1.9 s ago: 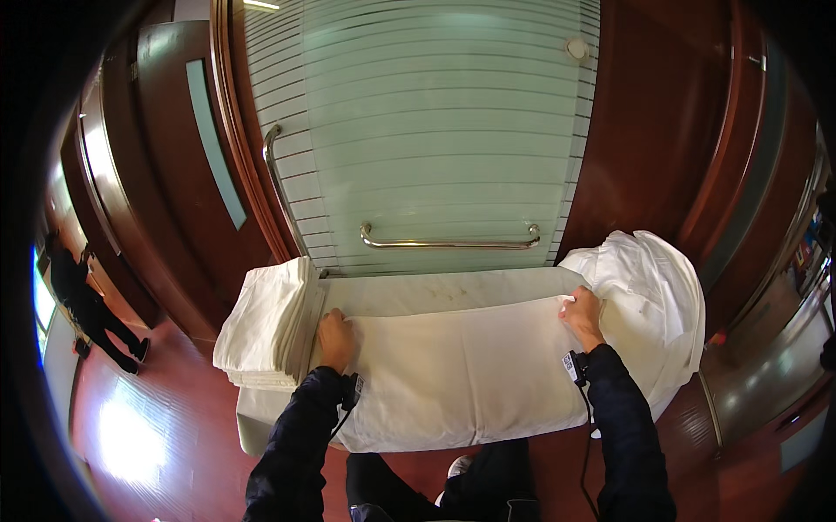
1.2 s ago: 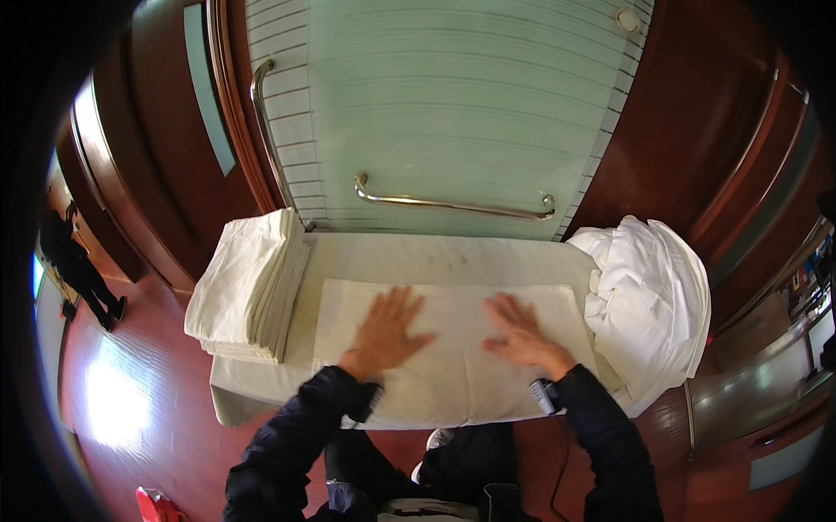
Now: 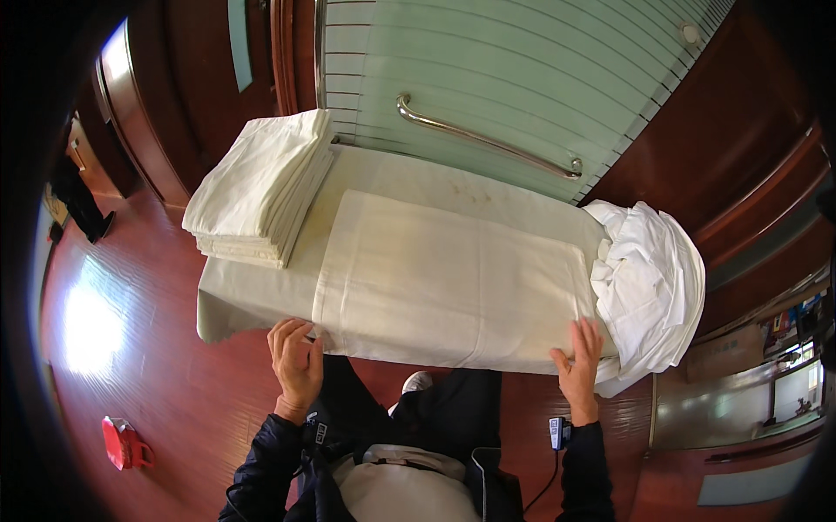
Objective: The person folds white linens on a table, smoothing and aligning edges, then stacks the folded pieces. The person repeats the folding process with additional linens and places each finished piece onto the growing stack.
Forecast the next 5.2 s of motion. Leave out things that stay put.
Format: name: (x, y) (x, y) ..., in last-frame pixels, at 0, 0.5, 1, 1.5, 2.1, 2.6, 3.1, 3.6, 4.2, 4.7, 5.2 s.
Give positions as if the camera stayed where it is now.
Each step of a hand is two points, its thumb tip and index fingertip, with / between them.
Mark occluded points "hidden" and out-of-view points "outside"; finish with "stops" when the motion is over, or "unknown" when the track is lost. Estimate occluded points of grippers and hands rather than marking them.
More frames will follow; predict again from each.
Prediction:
white pillowcase: (460, 287) (466, 291) (464, 300) (461, 297) (459, 303) (458, 302) (459, 302) (457, 307) (460, 312) (467, 333) (476, 323)
left hand: (316, 339)/(306, 320) (343, 356)/(341, 340) (331, 357)/(334, 349) (370, 354)/(377, 343) (362, 354)/(361, 340) (335, 354)/(339, 348) (437, 373)/(436, 359) (327, 353)/(328, 349) (314, 390)/(315, 380) (293, 412)/(294, 402) (292, 345)/(291, 341)
right hand: (552, 350)/(581, 322) (568, 368)/(581, 353) (556, 377)/(556, 371) (501, 367)/(500, 355) (516, 376)/(508, 364) (555, 383)/(545, 375) (459, 372)/(451, 354) (560, 382)/(557, 379) (565, 409)/(571, 394) (585, 426)/(585, 415) (613, 382)/(616, 372)

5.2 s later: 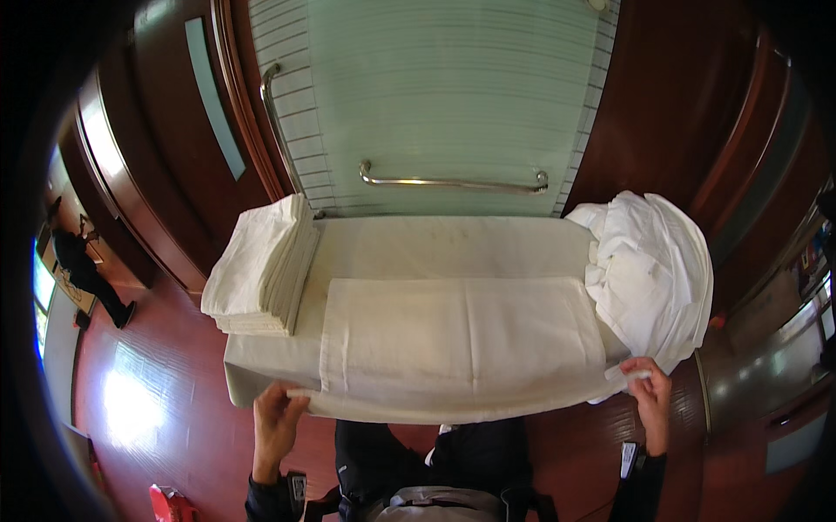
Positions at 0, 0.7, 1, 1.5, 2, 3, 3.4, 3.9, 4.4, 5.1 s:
white pillowcase: (468, 355) (466, 320) (464, 320) (460, 319) (460, 320) (454, 320) (454, 324) stops
left hand: (305, 398)/(304, 395) (334, 313)/(326, 319) (333, 318)/(327, 323) (327, 345)/(320, 359) (327, 354)/(327, 369) (405, 338)/(407, 324) (458, 362)/(450, 318) (382, 346)/(358, 300) (462, 322)/(457, 287) (377, 299)/(354, 271)
right hand: (630, 383)/(630, 372) (587, 305)/(594, 313) (589, 301)/(595, 308) (603, 327)/(609, 340) (608, 334)/(611, 347) (533, 334)/(538, 319) (469, 351)/(477, 317) (554, 336)/(567, 308) (469, 320)/(472, 292) (549, 304)/(567, 281)

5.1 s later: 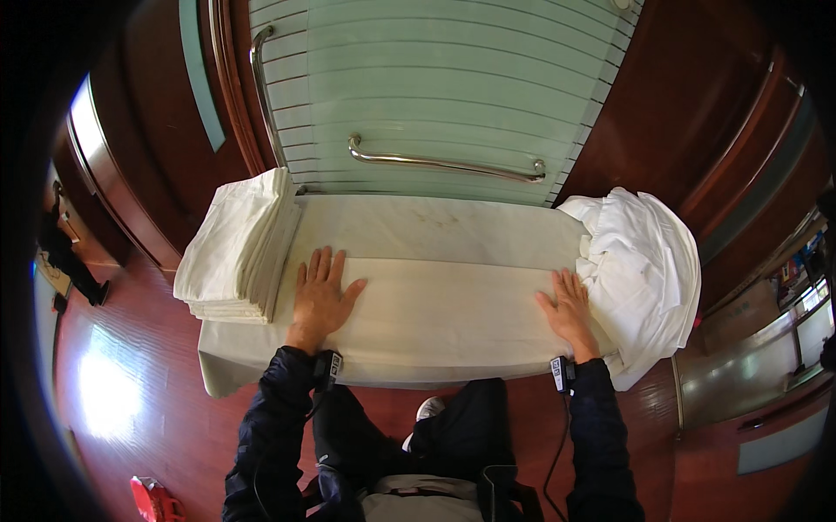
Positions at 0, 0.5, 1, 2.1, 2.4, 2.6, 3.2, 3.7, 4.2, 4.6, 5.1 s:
white pillowcase: (447, 313) (436, 314) (442, 315) (446, 312) (448, 312) (448, 310) (439, 308) (388, 306) (378, 303) (393, 302) (405, 303)
left hand: (361, 283)/(336, 252) (332, 293)/(313, 266) (304, 344)/(293, 336) (306, 338)/(291, 331) (428, 317)/(421, 299) (483, 297)/(459, 266) (487, 287)/(460, 262) (346, 281)/(367, 288) (327, 283)/(350, 278) (337, 288)/(362, 287) (351, 295)/(373, 293)
right hand: (537, 295)/(556, 272) (539, 295)/(556, 273) (557, 297)/(573, 280) (594, 340)/(600, 339) (588, 332)/(582, 334) (586, 328)/(579, 328) (590, 255)/(572, 250) (352, 416)/(342, 384) (402, 355)/(408, 337) (430, 333)/(424, 317) (441, 321)/(437, 303)

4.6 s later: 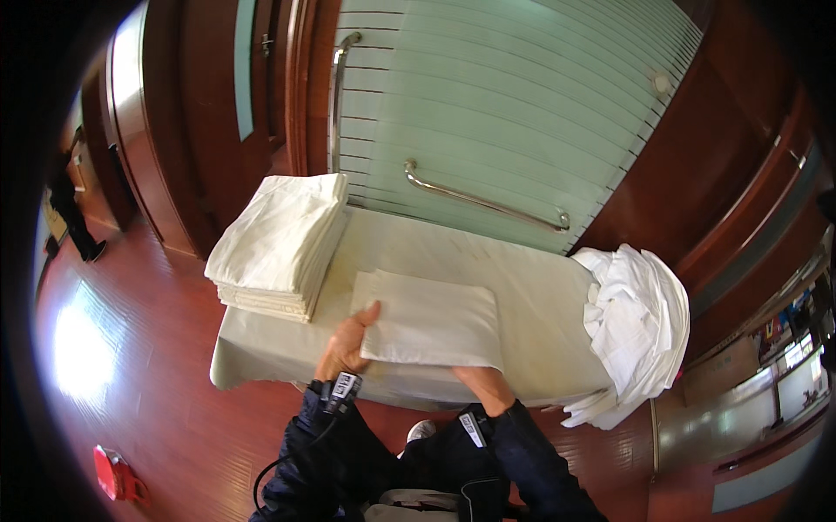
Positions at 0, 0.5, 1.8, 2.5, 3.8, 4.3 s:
left hand: (375, 300)/(397, 303) (388, 309)/(407, 310) (403, 340)/(407, 316) (418, 357)/(409, 320) (439, 348)/(427, 292) (385, 316)/(367, 279)
right hand: (455, 354)/(451, 339) (466, 345)/(464, 328) (436, 393)/(457, 354) (469, 396)/(484, 389) (434, 335)/(457, 297) (448, 327)/(479, 297)

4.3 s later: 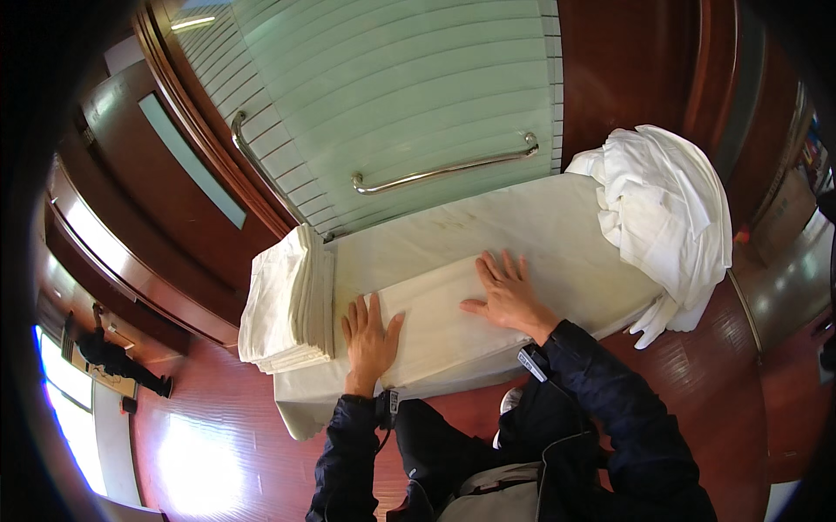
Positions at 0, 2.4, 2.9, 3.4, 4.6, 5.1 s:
white pillowcase: (441, 317) (447, 320) (447, 320) (425, 317) (454, 305) (300, 281)
left hand: (401, 321)/(373, 296) (392, 385)/(394, 369) (396, 386)/(396, 372) (390, 385)/(380, 376) (417, 342)/(418, 333) (302, 336)/(294, 324)
right hand: (463, 305)/(484, 260) (517, 364)/(524, 342) (474, 379)/(462, 352) (404, 325)/(394, 312) (516, 261)/(523, 269) (352, 192)/(360, 197)

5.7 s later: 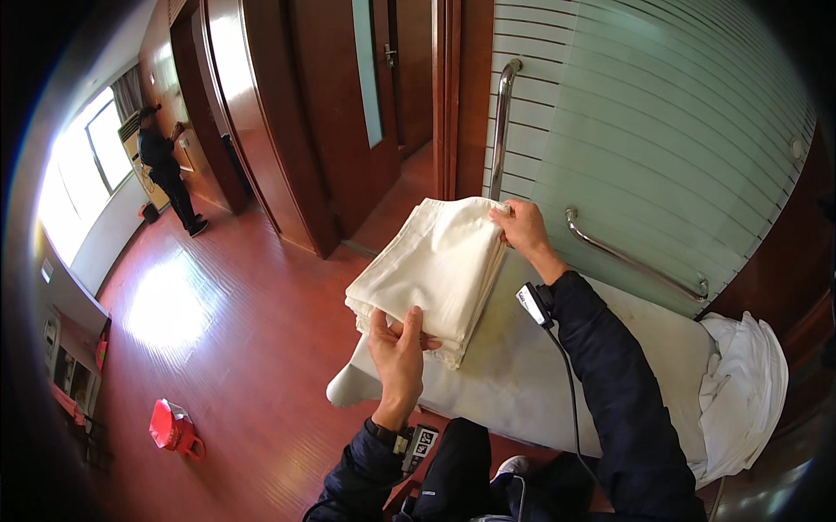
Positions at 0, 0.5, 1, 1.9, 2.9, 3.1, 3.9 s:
white pillowcase: hidden hidden hidden (723, 406) (728, 393) (676, 397) (602, 397)
left hand: (414, 308)/(406, 301) (385, 306)/(377, 289) (417, 345)/(375, 322) (463, 406)/(445, 381) (455, 407)/(442, 380) (463, 408)/(450, 381) (533, 415)/(522, 417)
right hand: (489, 211)/(496, 213) (493, 234)/(495, 222) (510, 316)/(523, 282) (709, 437)/(712, 432) (705, 369)/(705, 358) (703, 371)/(693, 351) (613, 456)/(623, 444)

